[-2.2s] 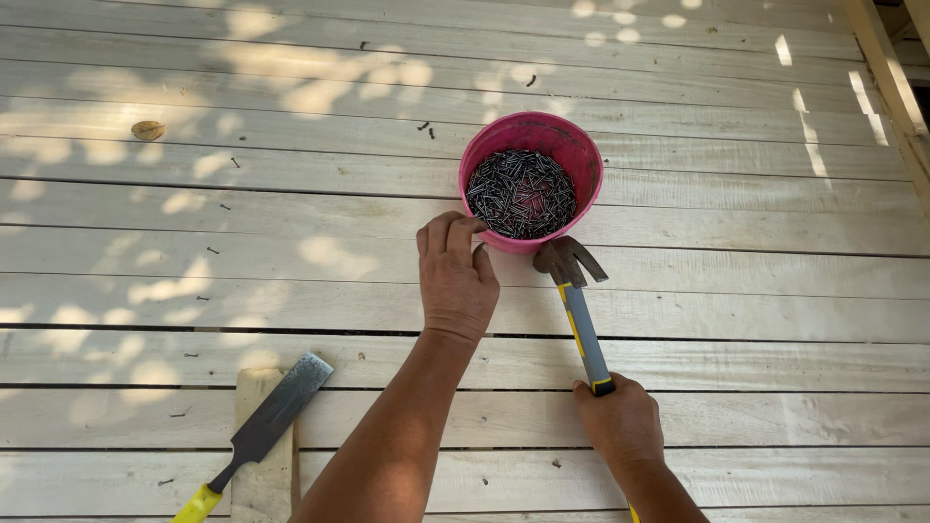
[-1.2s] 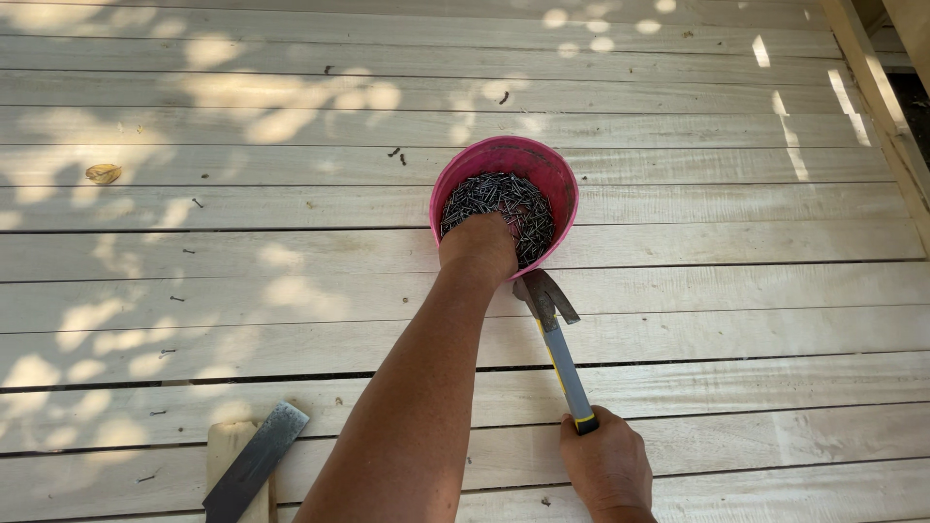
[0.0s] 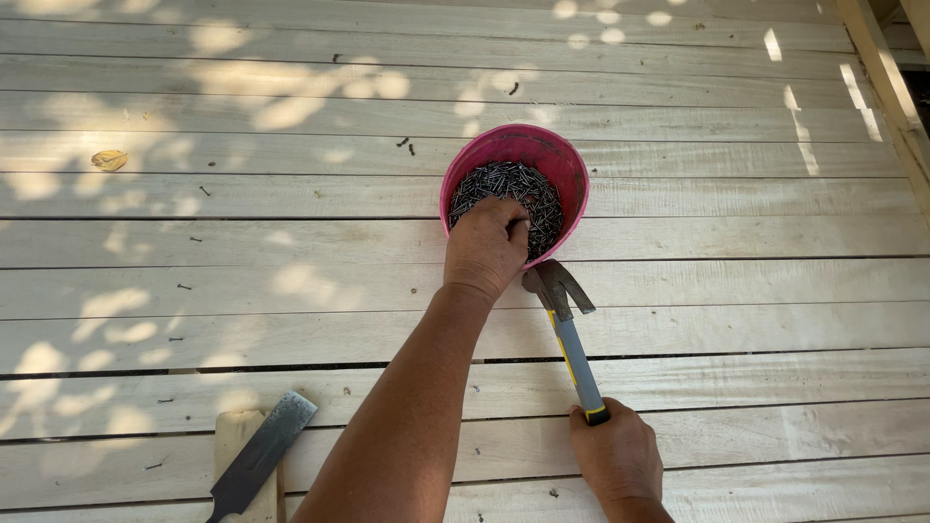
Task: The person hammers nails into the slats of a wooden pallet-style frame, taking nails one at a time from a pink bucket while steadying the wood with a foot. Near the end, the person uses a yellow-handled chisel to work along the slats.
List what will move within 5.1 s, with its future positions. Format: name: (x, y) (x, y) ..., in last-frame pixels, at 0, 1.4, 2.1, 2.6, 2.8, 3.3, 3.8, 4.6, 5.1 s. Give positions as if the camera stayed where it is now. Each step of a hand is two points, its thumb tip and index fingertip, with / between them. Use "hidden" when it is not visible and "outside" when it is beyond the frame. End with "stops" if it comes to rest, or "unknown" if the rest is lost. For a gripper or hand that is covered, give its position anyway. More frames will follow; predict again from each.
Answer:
claw hammer with grey and yellow handle: (573, 352) (574, 346) (573, 350) (574, 349) (574, 349) (549, 342) (542, 339) (532, 343) (591, 348)
small steel nail: hidden (477, 257) (469, 283) (476, 277) (477, 279) (475, 279) (457, 291) stops
left hand: (524, 224)/(526, 222) (480, 260)/(480, 258) (472, 282)/(475, 280) (477, 280)/(476, 277) (477, 281)/(478, 279) (475, 281)/(476, 278) (459, 290)/(458, 285) (453, 296)/(455, 295) (454, 294)/(453, 296)
right hand: (575, 409)/(583, 424) (575, 409)/(588, 415) (572, 410)/(586, 422) (571, 411)/(586, 421) (572, 411)/(589, 432) (545, 407)/(566, 427) (541, 400)/(561, 420) (527, 412)/(547, 432) (584, 408)/(598, 423)

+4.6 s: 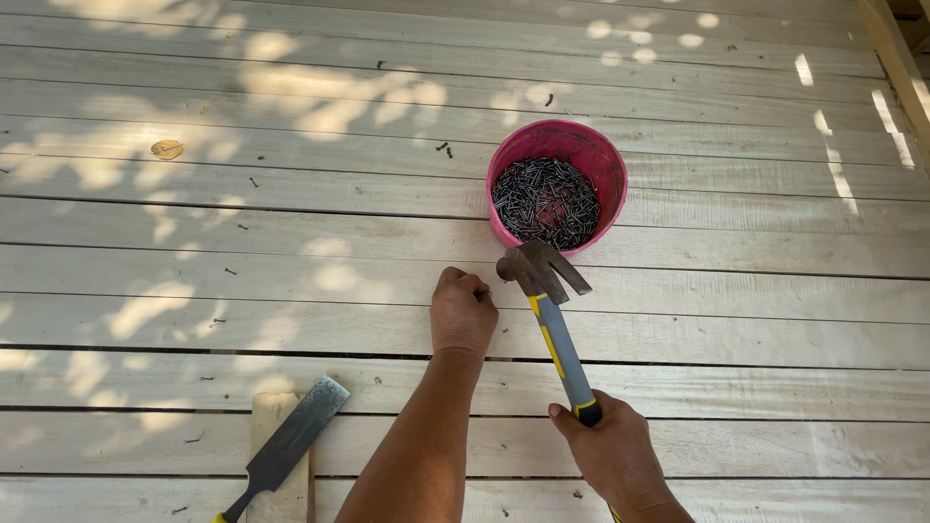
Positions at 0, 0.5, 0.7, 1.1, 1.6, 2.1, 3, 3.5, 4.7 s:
claw hammer with grey and yellow handle: (559, 344) (615, 354) (648, 345) (645, 344) (646, 342) (644, 337) (766, 458) (789, 473) outside
pink bucket of nails: (557, 189) (557, 189) (557, 189) (552, 190) (564, 209) (557, 214) (637, 376) (693, 422) (706, 426)
left hand: (481, 296)/(483, 295) (483, 293)/(482, 296) (508, 265)/(493, 238) (580, 260)/(575, 258) (598, 273)/(589, 270) (581, 281)/(580, 281) (684, 447)/(684, 442) (746, 507)/(739, 475) (748, 488)/(754, 476)
right hand: (553, 411)/(571, 432) (608, 412)/(621, 429) (641, 401)/(652, 415) (644, 400)/(653, 411) (648, 399)/(653, 414) (643, 396)/(648, 405) outside outside outside

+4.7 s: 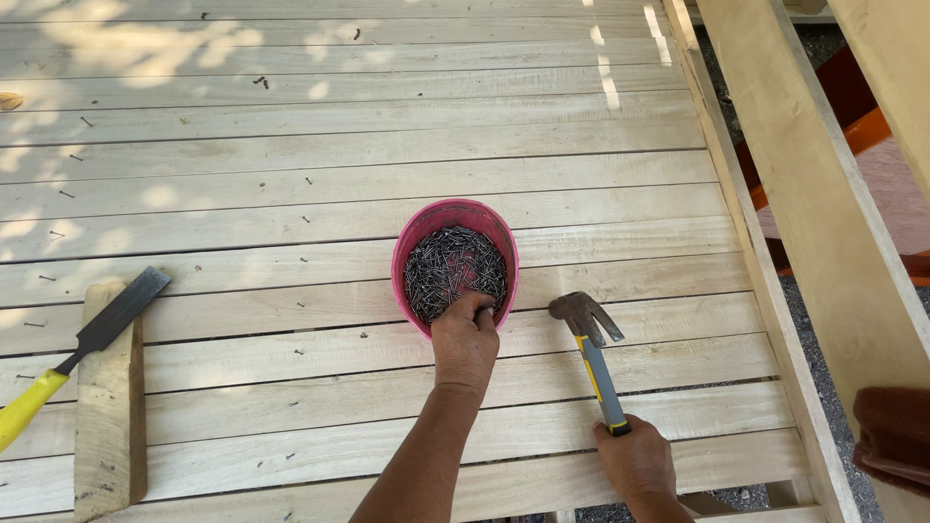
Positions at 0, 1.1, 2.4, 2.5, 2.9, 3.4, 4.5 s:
claw hammer with grey and yellow handle: (596, 369) (604, 388) (627, 521) (629, 518) outside outside outside
small steel nail: (490, 309) (503, 378) outside outside outside outside (563, 522)
left hand: (485, 310)/(492, 302) (508, 380)/(510, 374) outside outside outside outside outside
right hand: (597, 426)/(608, 435) (593, 439)/(608, 458) outside outside outside outside outside

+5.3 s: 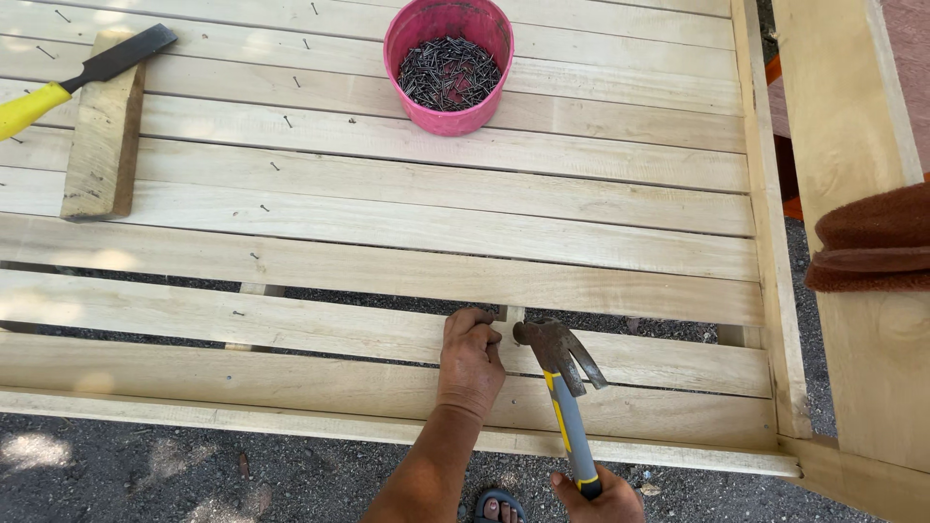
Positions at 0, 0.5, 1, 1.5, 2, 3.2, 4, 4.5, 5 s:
claw hammer with grey and yellow handle: (568, 415) (602, 335) (600, 341) (596, 354) (597, 342) (595, 326) (602, 331) (591, 365) (591, 364)
pink bucket of nails: (448, 64) (448, 64) (448, 64) (454, 128) (450, 141) stops
small steel nail: hidden hidden hidden hidden hidden (481, 150) (512, 263) (523, 262) (529, 268)
long pale wooden slat: (395, 331) (414, 322) stops
left hand: (489, 342)/(497, 340) (483, 219)/(461, 175) (502, 146)/(487, 66) (463, 156)/(440, 130) (460, 165)/(464, 165) (475, 178)/(473, 165) (506, 281)/(511, 279) (512, 274)/(515, 272) (517, 281)/(518, 283)
right hand: (560, 479)/(579, 474) (590, 387)/(606, 403) (588, 391)/(606, 394) (590, 401)/(608, 399) (590, 390)/(607, 387) (589, 378)/(600, 387) (590, 389)/(604, 409) (590, 426)/(609, 428) (590, 424)/(607, 429)

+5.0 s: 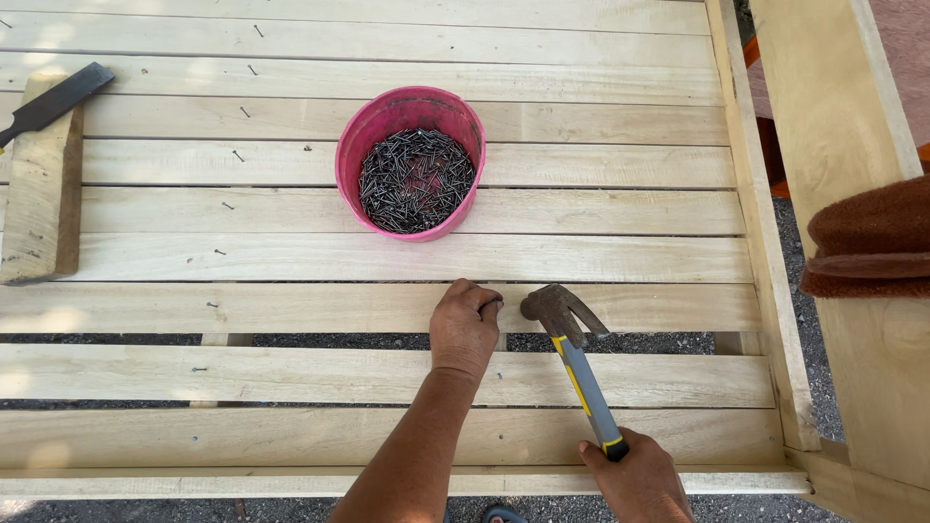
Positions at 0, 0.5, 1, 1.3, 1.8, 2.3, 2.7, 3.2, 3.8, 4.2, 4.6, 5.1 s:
claw hammer with grey and yellow handle: (584, 381) (584, 382) (580, 382) (569, 381) (575, 386) (563, 376) (590, 369) (593, 347) (578, 291) (578, 292) (584, 297) (587, 303)
long pale wooden slat: (378, 308) (378, 308) (378, 308) (378, 308) (378, 308) (378, 308) (367, 311) (371, 326) (371, 247) stops
left hand: (497, 303)/(498, 305) (503, 305)/(501, 305) (502, 307)/(502, 308) (501, 308)/(501, 308) (472, 309)/(477, 301) (480, 313)/(481, 301) (497, 311)/(502, 304) (499, 329)/(505, 313) (426, 196)/(432, 185) (433, 197)/(431, 173) (443, 168)/(448, 164) (436, 172)/(443, 162)
right hand: (586, 447)/(605, 448) (584, 445)/(606, 449) (571, 449)/(592, 450) (564, 447)/(586, 450) (561, 444)/(583, 441) (561, 444)/(583, 452) (578, 441)/(596, 453) (575, 415)/(593, 439) (577, 347)/(590, 367) (580, 351)/(591, 363) (583, 354)/(597, 365) (586, 360)/(605, 363)

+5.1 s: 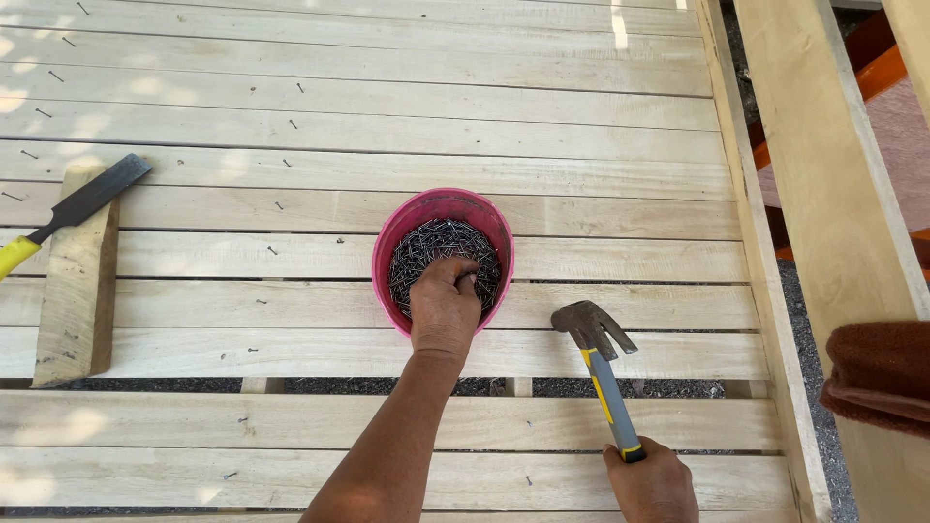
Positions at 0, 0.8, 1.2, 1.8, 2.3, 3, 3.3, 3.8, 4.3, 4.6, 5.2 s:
claw hammer with grey and yellow handle: (606, 388) (606, 384) (602, 385) (603, 394) (602, 388) (595, 439) (592, 441) (591, 433) (594, 431) (593, 428) (581, 416)
small steel nail: (474, 276) (470, 276) (475, 286) (449, 216) (494, 329) (521, 349) (523, 348) (526, 350) (524, 349) (526, 349) hidden
left hand: (466, 273)/(474, 262) (464, 278)/(469, 268) (471, 284)/(475, 281) (448, 225)/(448, 211) (497, 331)/(501, 326) (519, 349)/(521, 348) (522, 351)/(523, 351) (522, 353)/(524, 351) (521, 352)/(521, 353) (522, 351)/(522, 351) (469, 375)/(472, 375)
right hand: (607, 449)/(625, 450) (601, 447)/(615, 462) (600, 450)/(615, 460) (601, 453)/(619, 449) (600, 452)/(616, 460) (594, 502)/(612, 495) (593, 504)/(609, 501) (582, 494)/(599, 492) (591, 490)/(607, 484) (596, 488)/(609, 485) (589, 484)/(606, 483)

